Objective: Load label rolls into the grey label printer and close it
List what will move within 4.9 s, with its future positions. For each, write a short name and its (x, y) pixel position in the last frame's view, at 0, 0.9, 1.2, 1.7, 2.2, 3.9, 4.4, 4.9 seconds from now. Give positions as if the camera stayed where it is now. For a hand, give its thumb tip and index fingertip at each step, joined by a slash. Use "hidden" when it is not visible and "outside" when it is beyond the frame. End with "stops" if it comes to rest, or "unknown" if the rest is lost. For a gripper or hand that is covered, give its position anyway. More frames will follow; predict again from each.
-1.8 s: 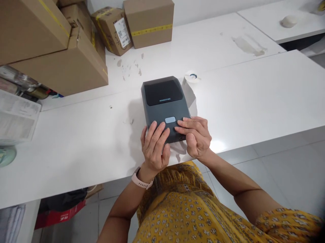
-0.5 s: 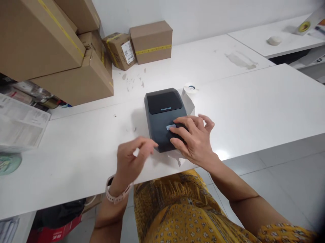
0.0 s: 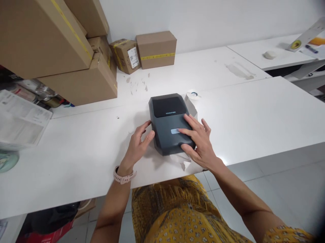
grey label printer: (172, 124) (167, 106) (166, 104) stops
small narrow label roll: hidden (169, 125) (169, 125) (170, 124) (172, 124) hidden hidden (202, 123)
large wide label roll: (193, 99) (193, 99) (193, 99) (193, 99) (193, 99) (181, 102) (168, 119) (167, 118)
left hand: (153, 131)/(152, 121) (160, 136)/(161, 126) (157, 137)/(163, 127) (155, 137)/(162, 127) (150, 134)/(157, 129) (148, 131)/(157, 129) stops
right hand: (181, 143)/(179, 130) (182, 17)/(172, 32) (197, 49)/(192, 30) (163, 120)/(162, 117) (170, 126)/(164, 120) (182, 110)/(175, 97) (165, 129)/(162, 116) (172, 153)/(161, 140)

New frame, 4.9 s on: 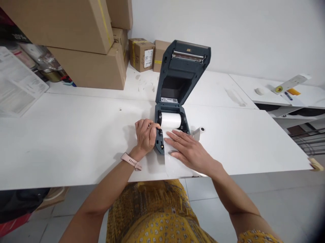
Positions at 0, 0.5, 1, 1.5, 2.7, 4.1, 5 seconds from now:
grey label printer: (174, 105) (174, 105) (174, 105) (172, 106) (175, 125) stops
left hand: (153, 127)/(160, 129) (155, 126)/(160, 129) (157, 127)/(160, 129) (168, 148)/(169, 142) (170, 140)/(153, 123) (174, 166)/(168, 176) (172, 157)/(154, 131)
right hand: (171, 154)/(163, 139) (167, 158)/(163, 139) (169, 163)/(164, 142) (215, 33)/(196, 44) (191, 149)/(184, 135) (188, 146)/(179, 135) (184, 138)/(176, 136)

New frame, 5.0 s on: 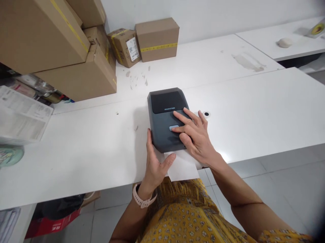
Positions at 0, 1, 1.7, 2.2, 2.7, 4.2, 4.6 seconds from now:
grey label printer: (170, 119) (166, 106) (167, 99) stops
small narrow label roll: (206, 116) (206, 116) (206, 116) (206, 116) (206, 116) (168, 117) (168, 120)
large wide label roll: (167, 114) (167, 114) (167, 114) (166, 114) (204, 86) (188, 99) (188, 99)
left hand: (173, 154)/(149, 131) (139, 112)/(139, 104) (157, 119)/(151, 113) (152, 123)/(155, 114) stops
right hand: (180, 133)/(171, 132) (196, 65)/(184, 38) (175, 21)/outside (164, 123)/(157, 106) (202, 92)/(201, 61) (166, 120)/(162, 116) (169, 126)/(163, 125)

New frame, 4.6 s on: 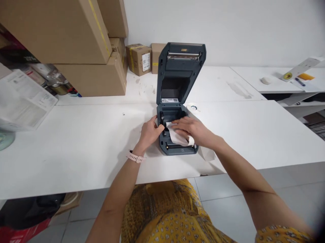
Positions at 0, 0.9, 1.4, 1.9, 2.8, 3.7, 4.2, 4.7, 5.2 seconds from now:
grey label printer: (175, 105) (175, 105) (175, 105) (175, 105) (178, 125) (178, 126) (180, 126) (177, 124) (182, 121)
left hand: (161, 126)/(161, 117) (165, 124)/(160, 117) (166, 123)/(159, 115) (188, 168)/(187, 151) (176, 160)/(179, 143) (190, 156)/(189, 163) (186, 162)/(184, 174) (151, 119)/(155, 121) (161, 128)/(162, 124)
right hand: (176, 131)/(170, 129) (176, 157)/(173, 143) (175, 159)/(171, 143) (226, 50)/(201, 55) (198, 150)/(186, 136) (202, 147)/(184, 138) (196, 144)/(184, 133) (185, 141)/(179, 136) (214, 115)/(213, 81)

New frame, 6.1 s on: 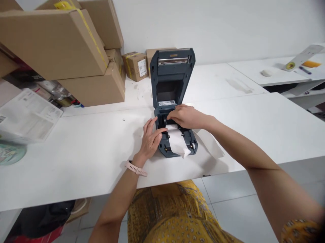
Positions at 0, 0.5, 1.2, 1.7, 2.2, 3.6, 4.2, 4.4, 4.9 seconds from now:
small narrow label roll: (172, 126) (172, 129) (214, 127) (207, 128) stops
large wide label roll: (192, 111) (192, 111) (192, 111) (192, 111) (198, 100) (171, 123) stops
left hand: (160, 135)/(166, 130) (155, 133)/(161, 131) (154, 132)/(161, 133) (153, 131)/(161, 134) (153, 131)/(161, 134) (153, 131)/(162, 134) (155, 131)/(162, 133) (172, 151)/(176, 144) (162, 173)/(165, 176)
right hand: (173, 118)/(168, 121) (175, 130)/(165, 128) (213, 128)/(211, 123) (200, 117)/(195, 104) (191, 105)/(185, 99) (172, 163)/(166, 141) (171, 168)/(168, 143) (189, 137)/(179, 120) (207, 56)/(184, 69)

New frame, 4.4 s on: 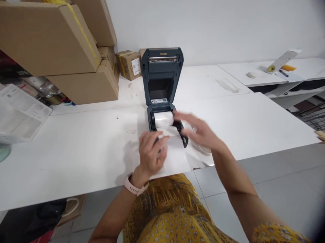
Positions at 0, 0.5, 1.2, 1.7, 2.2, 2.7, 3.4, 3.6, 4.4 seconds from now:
grey label printer: (164, 105) (166, 108) (165, 122) (166, 123) (166, 124) (165, 124) (167, 127) (169, 126) (170, 124)
left hand: (164, 144)/(168, 138) (154, 165)/(157, 168) (162, 145)/(166, 130) (157, 157)/(157, 151) (171, 156)/(163, 157) (180, 159)/(174, 160) (141, 117)/(142, 115) (146, 121)/(147, 117) (148, 124)/(149, 118)
right hand: (179, 129)/(170, 115) (193, 53)/(173, 66) (184, 137)/(172, 127) (187, 135)/(172, 129) (186, 135)/(172, 130) (185, 135)/(173, 130) (179, 139)/(172, 128) (187, 143)/(184, 121) (174, 147)/(179, 121)

